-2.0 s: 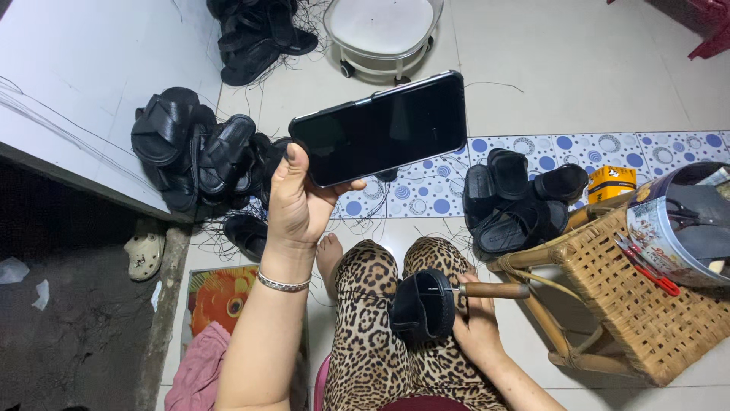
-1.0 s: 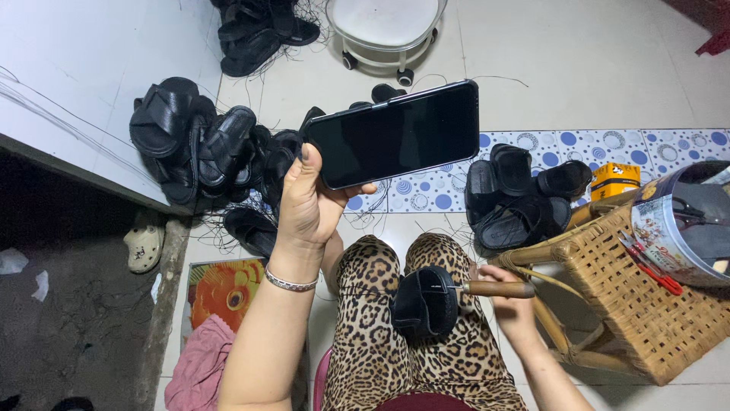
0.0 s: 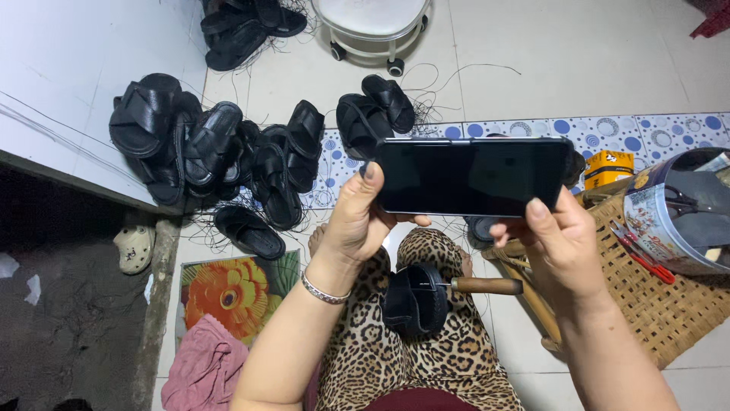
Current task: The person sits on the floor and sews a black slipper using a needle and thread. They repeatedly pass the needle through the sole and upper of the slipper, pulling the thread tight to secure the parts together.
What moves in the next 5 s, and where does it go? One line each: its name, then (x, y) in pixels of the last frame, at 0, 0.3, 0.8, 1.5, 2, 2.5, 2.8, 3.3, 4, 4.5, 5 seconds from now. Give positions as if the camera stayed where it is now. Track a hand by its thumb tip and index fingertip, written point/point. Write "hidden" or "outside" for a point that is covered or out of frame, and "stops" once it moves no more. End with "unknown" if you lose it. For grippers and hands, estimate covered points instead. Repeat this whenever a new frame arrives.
black smartphone: (473, 176) (500, 188) (619, 241) (607, 251) (606, 257) stops
black cross-strap slipper: (415, 300) (415, 300) (415, 300) (424, 299) (422, 294) (424, 289) (422, 295) (429, 297) (427, 296) (429, 295) (424, 299)
wooden-handled sewing awl: (481, 285) (481, 285) (481, 285) (481, 285) (464, 292) (460, 292) (461, 294) (457, 293) (458, 292) (463, 295) (454, 292)
left hand: (376, 166)/(405, 167) (401, 181)/(427, 170) (318, 235)/(331, 232) (420, 293)/(406, 306) (398, 288)/(400, 286) (435, 298)/(414, 309) (431, 326)/(431, 324) (428, 305)/(428, 285) (424, 300)/(411, 267) (430, 300)/(414, 270) (415, 292)/(397, 258)
right hand: (534, 203)/(515, 185) (557, 216)/(548, 201) (650, 274)/(631, 277) (622, 262)/(635, 248) (474, 301)/(461, 288) (472, 303)/(466, 296) (473, 309)/(466, 295) (470, 303)/(449, 284) (475, 301)/(444, 285) (502, 308)/(449, 289) (469, 303)/(447, 287)

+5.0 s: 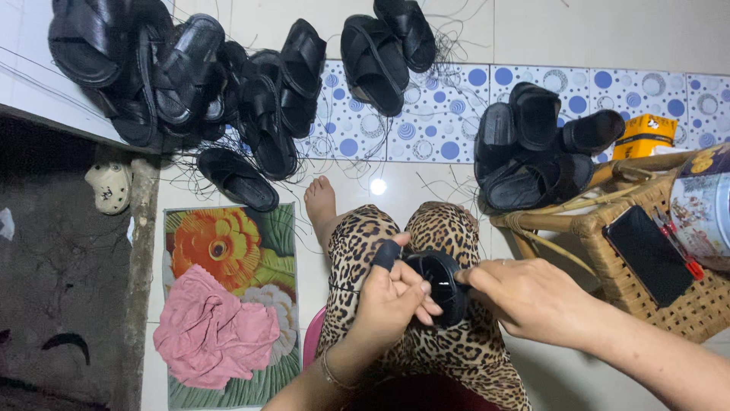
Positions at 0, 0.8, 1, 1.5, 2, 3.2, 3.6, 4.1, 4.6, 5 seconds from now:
black cross-strap slipper: (437, 287) (447, 287) (443, 290) (436, 290) (430, 289) (437, 285) (428, 291) (421, 253) (428, 261) (434, 258)
wooden-handled sewing awl: (473, 284) (525, 300) (528, 319) (483, 304) (625, 216) (498, 259) (483, 282) (464, 311) (492, 301) (488, 301)
left hand: (430, 285)/(411, 240) (440, 279)/(438, 244) (431, 275)/(436, 262) (414, 287)/(415, 250) (389, 288)/(393, 280) (432, 293)/(420, 298) (358, 284)/(364, 273) (277, 275)/(289, 288) (356, 274)/(336, 248) (465, 323)/(448, 258)
right hand: (490, 299)/(468, 280) (504, 284)/(495, 286) (508, 293)/(520, 321) (478, 286)/(472, 285) (622, 229)/(632, 210) (485, 240)/(484, 262) (452, 300)/(445, 245) (455, 302)/(454, 270) (510, 330)/(484, 293) (510, 321)/(475, 296)

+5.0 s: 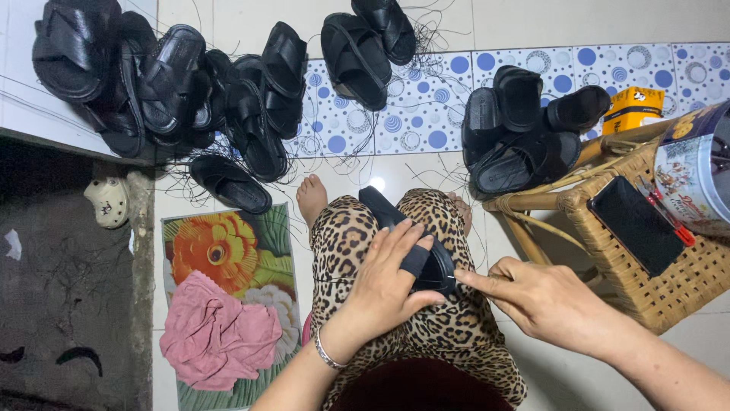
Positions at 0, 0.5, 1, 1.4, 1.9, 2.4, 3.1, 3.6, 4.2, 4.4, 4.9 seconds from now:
wooden-handled sewing awl: (472, 281) (477, 280) (490, 276) (461, 274) (468, 270) (465, 276) (525, 310) (508, 298) (500, 301) (475, 305) (486, 295)
left hand: (445, 302)/(427, 240) (445, 298)/(427, 238) (446, 293)/(427, 235) (442, 294)/(421, 243) (412, 282)/(412, 289) (434, 288)/(434, 265) (422, 267)/(413, 231) (421, 263)/(415, 258) (409, 261)/(407, 243) (422, 282)/(412, 250) (261, 245)/(256, 249)
right hand: (493, 299)/(457, 276) (497, 296)/(458, 278) (501, 293)/(457, 271) (465, 283)/(449, 272) (467, 282)/(458, 260) (467, 291)/(456, 269) (511, 279)/(514, 301) (488, 297)/(484, 297) (479, 297)/(477, 309) (444, 301)/(432, 286) outside/(716, 182)

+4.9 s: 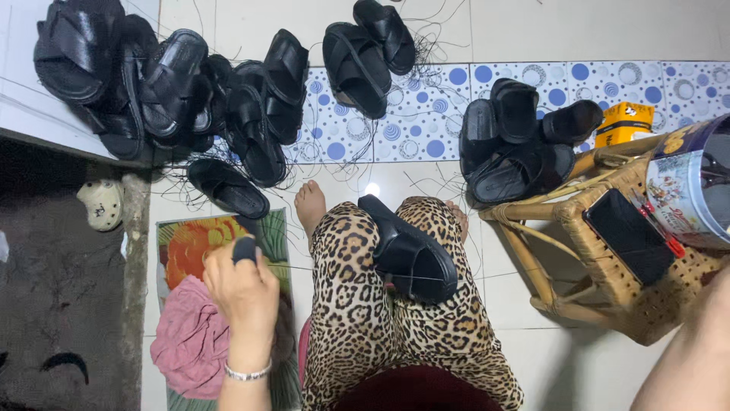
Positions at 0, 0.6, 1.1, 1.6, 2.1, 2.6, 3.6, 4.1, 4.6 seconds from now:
wooden-handled sewing awl: (484, 301) (497, 288) (481, 264) (484, 269) (470, 278) (476, 280) (464, 279) stops
left hand: (260, 249)/(256, 254) (426, 295)/(415, 260) (418, 278)/(390, 297) (270, 246)/(270, 249) (427, 284)/(402, 243) (443, 291)/(422, 252) (371, 278)/(370, 272) (423, 288)/(428, 283) (410, 283)/(395, 299)
right hand: (723, 222)/(703, 193) (463, 289)/(457, 285) (466, 248)/(470, 264) (492, 292)/(463, 257) (488, 291)/(454, 275) (491, 293)/(454, 281) (461, 288)/(480, 283) (461, 287)/(461, 273) (466, 291)/(455, 274)

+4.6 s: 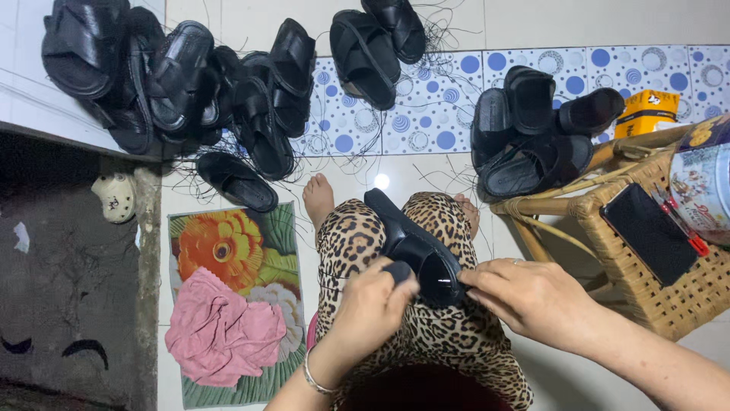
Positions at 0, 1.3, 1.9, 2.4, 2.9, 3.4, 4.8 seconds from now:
wooden-handled sewing awl: (473, 284) (510, 290) (489, 349) (697, 253) (499, 337) (513, 297) (646, 236)
left hand: (416, 287)/(400, 303) (433, 280)/(431, 245) (422, 315)/(424, 289) (407, 339)/(380, 355) (310, 256)/(340, 253) (404, 285)/(408, 267) (323, 280)/(334, 276)
right hand: (474, 296)/(463, 279) (485, 280)/(481, 290) (458, 344)/(442, 333) (671, 233)/(678, 233) (469, 333)/(466, 334) (492, 278)/(483, 301) (610, 238)/(651, 207)

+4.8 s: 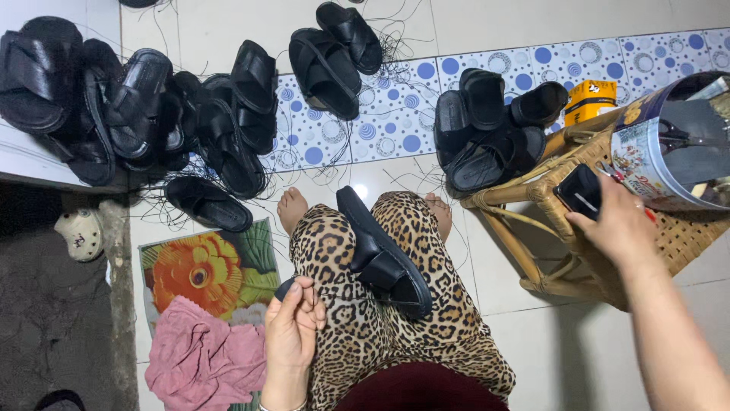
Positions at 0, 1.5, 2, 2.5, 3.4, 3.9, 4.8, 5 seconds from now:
wooden-handled sewing awl: (595, 210) (415, 305) (411, 303) (457, 289) (463, 292) (460, 291) (438, 294) (437, 296)
left hand: (298, 286)/(309, 282) (354, 306)/(349, 307) (293, 290)/(286, 297) (327, 283)/(310, 281) (423, 312)/(396, 265) (413, 311)/(393, 262) (412, 321)/(401, 320) (402, 311)/(404, 311)
right hand: (565, 216)/(596, 183) (401, 314)/(398, 268) (399, 309)/(393, 269) (461, 307)/(438, 269) (466, 311)/(432, 295) (465, 313)/(430, 292) (438, 306)/(432, 289) (439, 307)/(433, 290)

